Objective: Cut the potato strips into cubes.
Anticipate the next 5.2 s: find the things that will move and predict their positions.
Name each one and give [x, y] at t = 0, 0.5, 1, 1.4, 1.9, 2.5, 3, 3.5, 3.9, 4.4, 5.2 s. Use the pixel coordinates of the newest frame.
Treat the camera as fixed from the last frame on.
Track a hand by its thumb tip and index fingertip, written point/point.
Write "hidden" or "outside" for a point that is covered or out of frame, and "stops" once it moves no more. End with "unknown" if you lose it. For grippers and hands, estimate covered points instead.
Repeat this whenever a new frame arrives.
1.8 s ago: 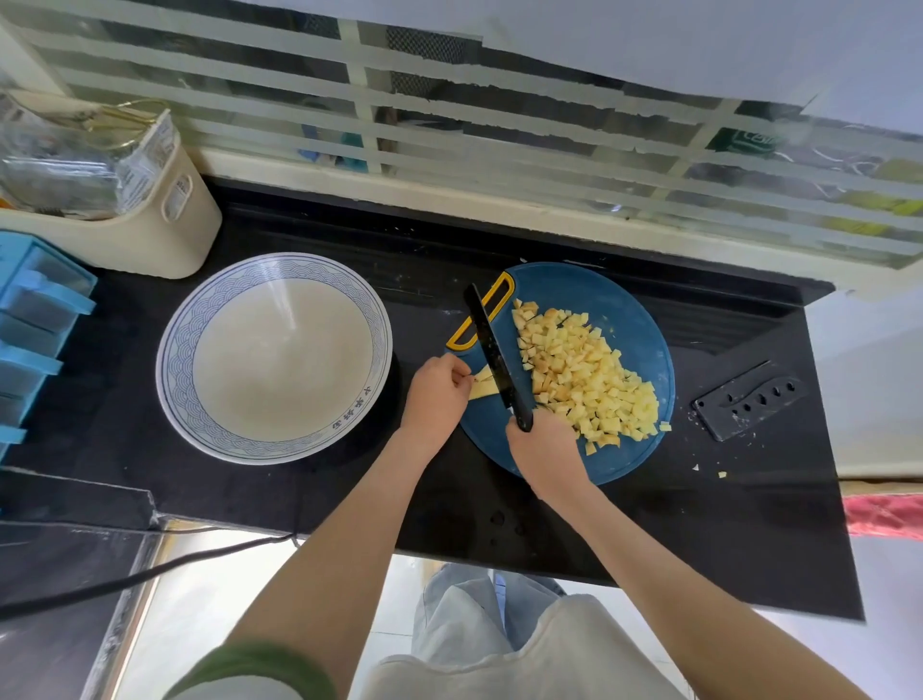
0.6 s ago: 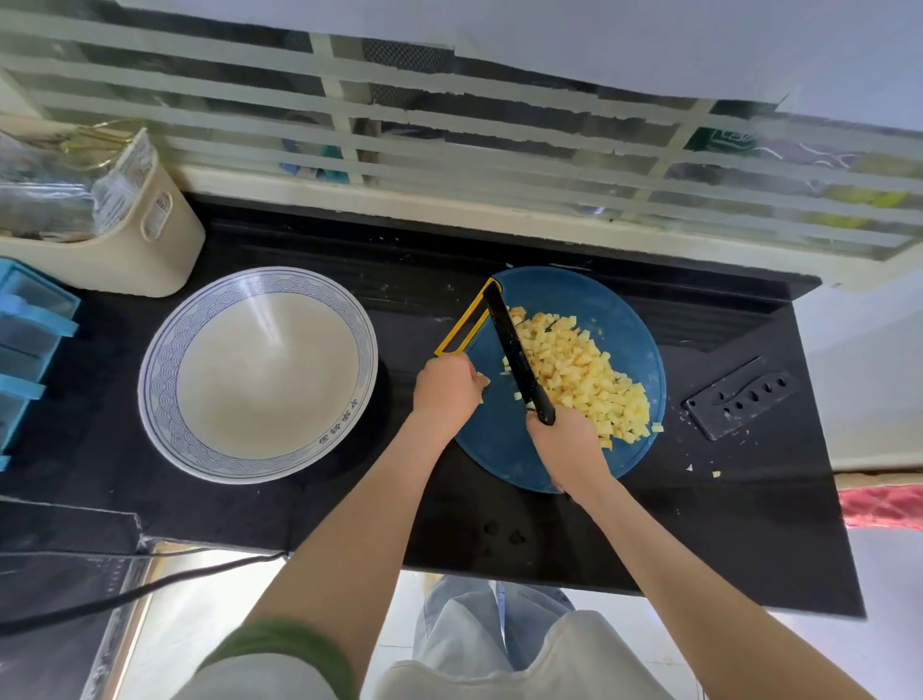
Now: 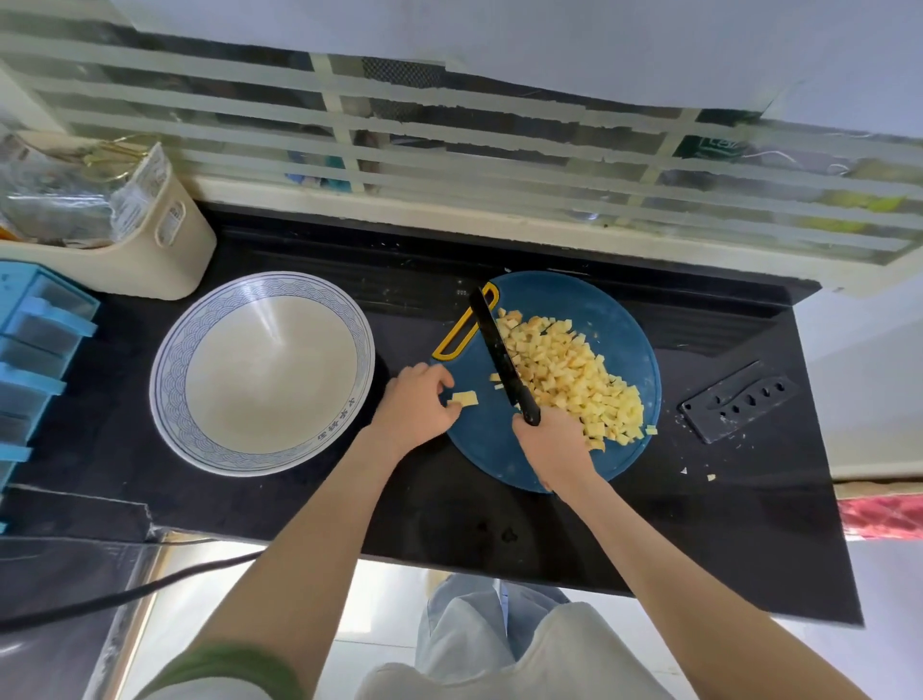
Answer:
black kitchen knife: [505, 364] [502, 372] [489, 376] [494, 359] [481, 374] [495, 362] [566, 386] [587, 407] [574, 413] [562, 407] [773, 413]
potato strips: [464, 398] [474, 393] [482, 392] [479, 392] [476, 394] [495, 384] hidden hidden hidden hidden hidden
left hand: [458, 400]/[450, 381] [469, 392]/[466, 384] [475, 390]/[475, 381] [476, 396]/[472, 383] [473, 390]/[465, 395] [484, 394]/[490, 400] [510, 341]/[528, 345] [532, 356]/[567, 348] [581, 373]/[581, 376] [571, 353]/[555, 328] [671, 376]/[672, 345]
right hand: [520, 415]/[528, 436] [514, 421]/[519, 446] [509, 432]/[512, 443] [507, 411]/[510, 433] [505, 434]/[506, 449] [522, 406]/[530, 430] [596, 399]/[601, 396] [633, 426]/[635, 421] [615, 418]/[611, 411] [603, 417]/[604, 409] [751, 456]/[790, 476]

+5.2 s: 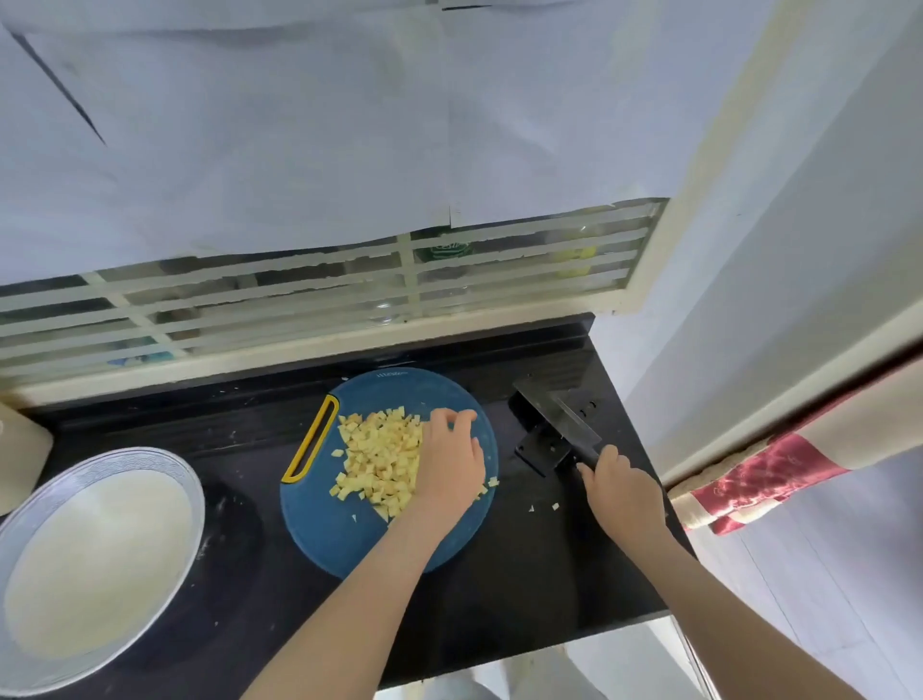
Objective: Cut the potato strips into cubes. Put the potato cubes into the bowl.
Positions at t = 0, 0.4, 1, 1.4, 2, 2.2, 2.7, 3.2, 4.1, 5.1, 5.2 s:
black kitchen knife: [573, 433] [563, 444] [547, 427] [562, 452] stops
diced potato cubes: [384, 456] [384, 456] [384, 456] [384, 456] [386, 464] [388, 459] [337, 428] [110, 570] [331, 463] [412, 462] [412, 464]
left hand: [472, 432]/[471, 405] [508, 450]/[504, 425] [445, 461]/[445, 440] [312, 482]/[311, 456] [339, 470]/[343, 452] [345, 461]/[351, 445] [265, 459]/[271, 443] [33, 612]/[48, 556] [303, 479]/[292, 436] [426, 511]/[387, 443] [420, 509]/[385, 446]
right hand: [578, 474]/[606, 481] [576, 471]/[590, 468] [537, 456]/[548, 427] [427, 520]/[430, 430] [410, 497]/[429, 444] [417, 469]/[430, 449] [331, 428]/[346, 430] [111, 575]/[143, 536] [331, 441]/[327, 443] [495, 488]/[492, 485] [472, 498]/[473, 478]

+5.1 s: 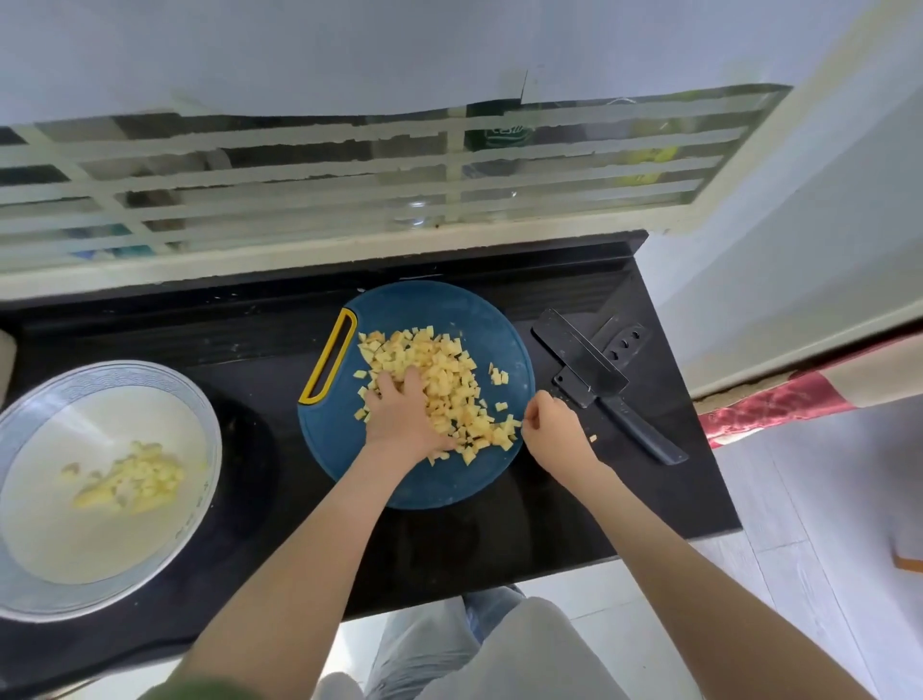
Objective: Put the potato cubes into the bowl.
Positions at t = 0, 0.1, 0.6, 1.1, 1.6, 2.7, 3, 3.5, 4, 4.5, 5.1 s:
diced potato cubes: [437, 387] [436, 389] [439, 386] [437, 386] [362, 345] [427, 385] [427, 385] [430, 381] [431, 382] [442, 386] [418, 381]
left hand: [458, 440]/[413, 367] [451, 437]/[411, 370] [442, 418]/[422, 376] [414, 403]/[408, 385] [279, 387]/[272, 372] [220, 414]/[232, 394] [422, 451]/[396, 384] [503, 453]/[441, 397] [464, 441]/[437, 402] [440, 427]/[429, 409] [422, 422]/[396, 367]
right hand: [531, 419]/[529, 417] [507, 429]/[506, 408] [449, 428]/[460, 367] [472, 402]/[466, 387] [345, 367]/[338, 359] [245, 410]/[242, 405] [510, 430]/[513, 417] [569, 440]/[583, 429] [541, 446]/[535, 437] [476, 406]/[474, 380] [431, 406]/[412, 361]

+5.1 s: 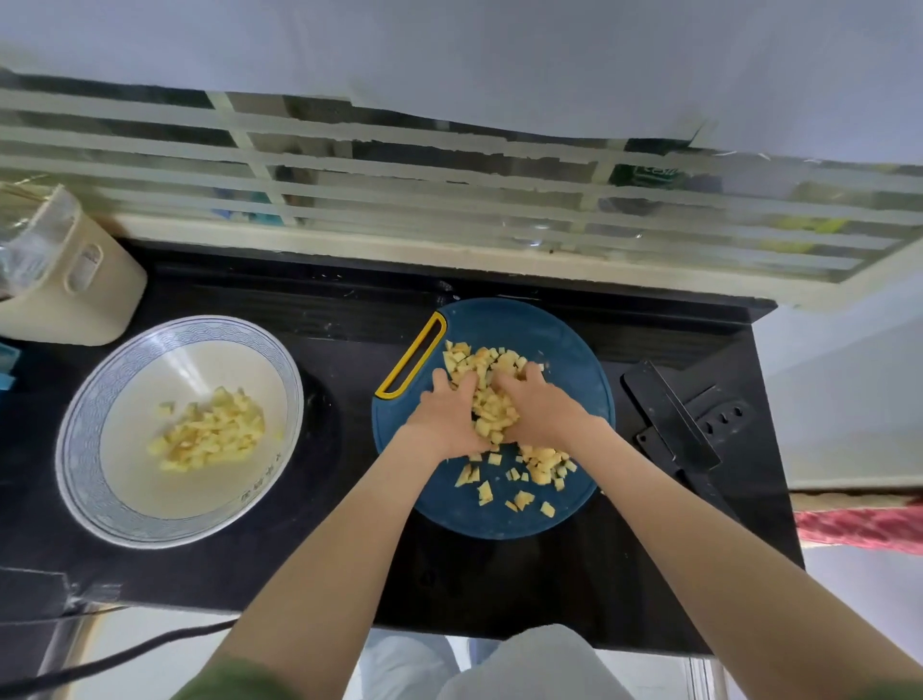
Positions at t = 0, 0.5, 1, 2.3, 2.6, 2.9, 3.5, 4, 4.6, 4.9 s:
diced potato cubes: [492, 401] [488, 391] [302, 370] [479, 427] [479, 427] [479, 427] [479, 427] [479, 427] [499, 418] [503, 418]
white bowl with blue patterned rim: [180, 432] [180, 432] [180, 432] [165, 424] [126, 417] [114, 420] stops
left hand: [490, 445]/[476, 382] [470, 416]/[467, 394] [244, 398]/[252, 378] [196, 429]/[214, 412] [174, 448]/[189, 423] [156, 459]/[176, 433] [148, 449]/[165, 425] [297, 425]/[299, 375] [515, 484]/[487, 405] [501, 457]/[500, 415]
right hand: [502, 431]/[492, 380] [502, 398]/[499, 380] [271, 395]/[265, 386] [287, 416]/[282, 417] [236, 423]/[240, 425] [263, 451]/[249, 435] [247, 402]/[243, 396] [343, 384]/[340, 345] [504, 475]/[516, 399] [521, 436]/[518, 406]

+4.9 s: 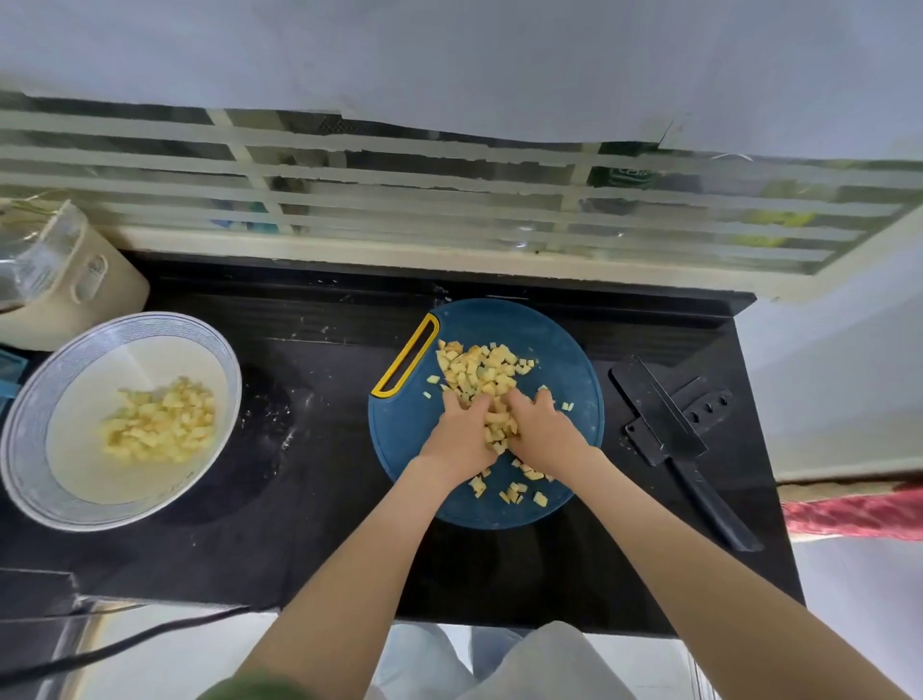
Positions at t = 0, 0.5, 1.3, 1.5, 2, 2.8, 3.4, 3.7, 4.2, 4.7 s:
diced potato cubes: [495, 413] [505, 420] [388, 354] [237, 355] [160, 420] [484, 393] [477, 387] [477, 392] [488, 393] [383, 379]
left hand: [494, 450]/[492, 410] [492, 433]/[502, 404] [373, 366]/[381, 349] [224, 366]/[236, 345] [108, 411]/[115, 370] [337, 372]/[335, 329] [459, 411]/[463, 351] [464, 408]/[464, 386] [456, 399]/[457, 393] [343, 389]/[348, 384]
right hand: [513, 430]/[510, 401] [523, 428]/[517, 402] [393, 348]/[394, 338] [246, 351]/[245, 341] [195, 386]/[180, 376] [359, 375]/[379, 341] [471, 404]/[477, 361] [488, 395]/[487, 373] [498, 370]/[495, 368] [384, 356]/[386, 360]

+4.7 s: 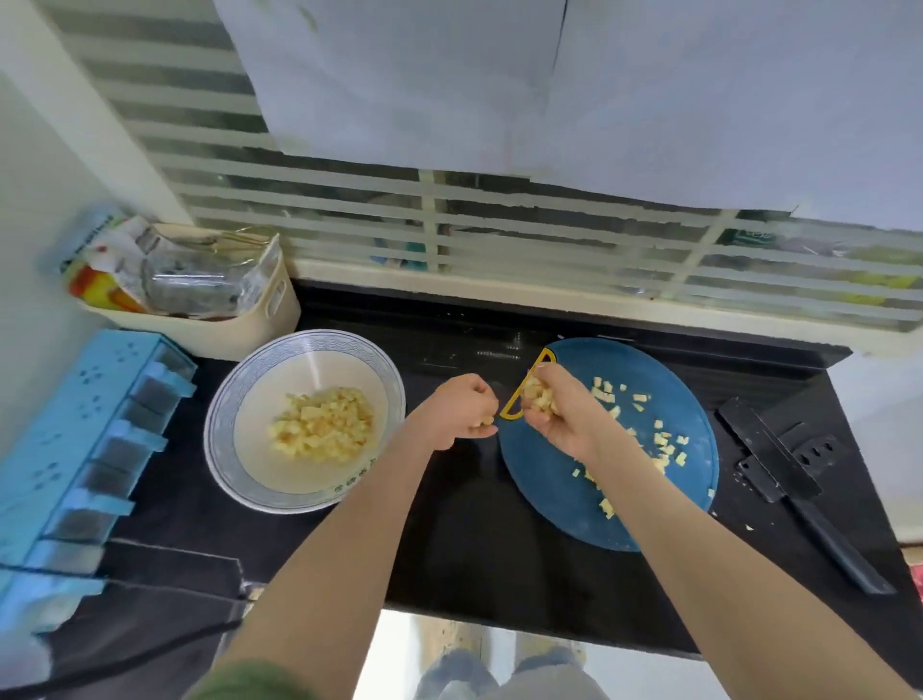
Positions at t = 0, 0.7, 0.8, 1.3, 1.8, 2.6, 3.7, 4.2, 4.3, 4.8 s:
diced potato cubes: [535, 395] [313, 421] [313, 422] [338, 425] [338, 425] [619, 445] [318, 421] [340, 426] stops
left hand: [490, 404]/[495, 400] [276, 393]/[290, 398] [282, 393]/[291, 410] [299, 393]/[308, 375] [561, 492]/[555, 405] [599, 452]/[600, 441] [295, 420]/[295, 389] [298, 396]/[303, 395] [319, 388]/[323, 386] [568, 479]/[543, 405]
right hand: [531, 376]/[535, 379] [341, 414]/[324, 365] [328, 415]/[329, 367] [355, 400]/[349, 363] [603, 495]/[658, 428] [639, 444]/[630, 436] [320, 396]/[314, 368] [359, 403]/[345, 396] [371, 404]/[351, 388] [606, 485]/[637, 426]

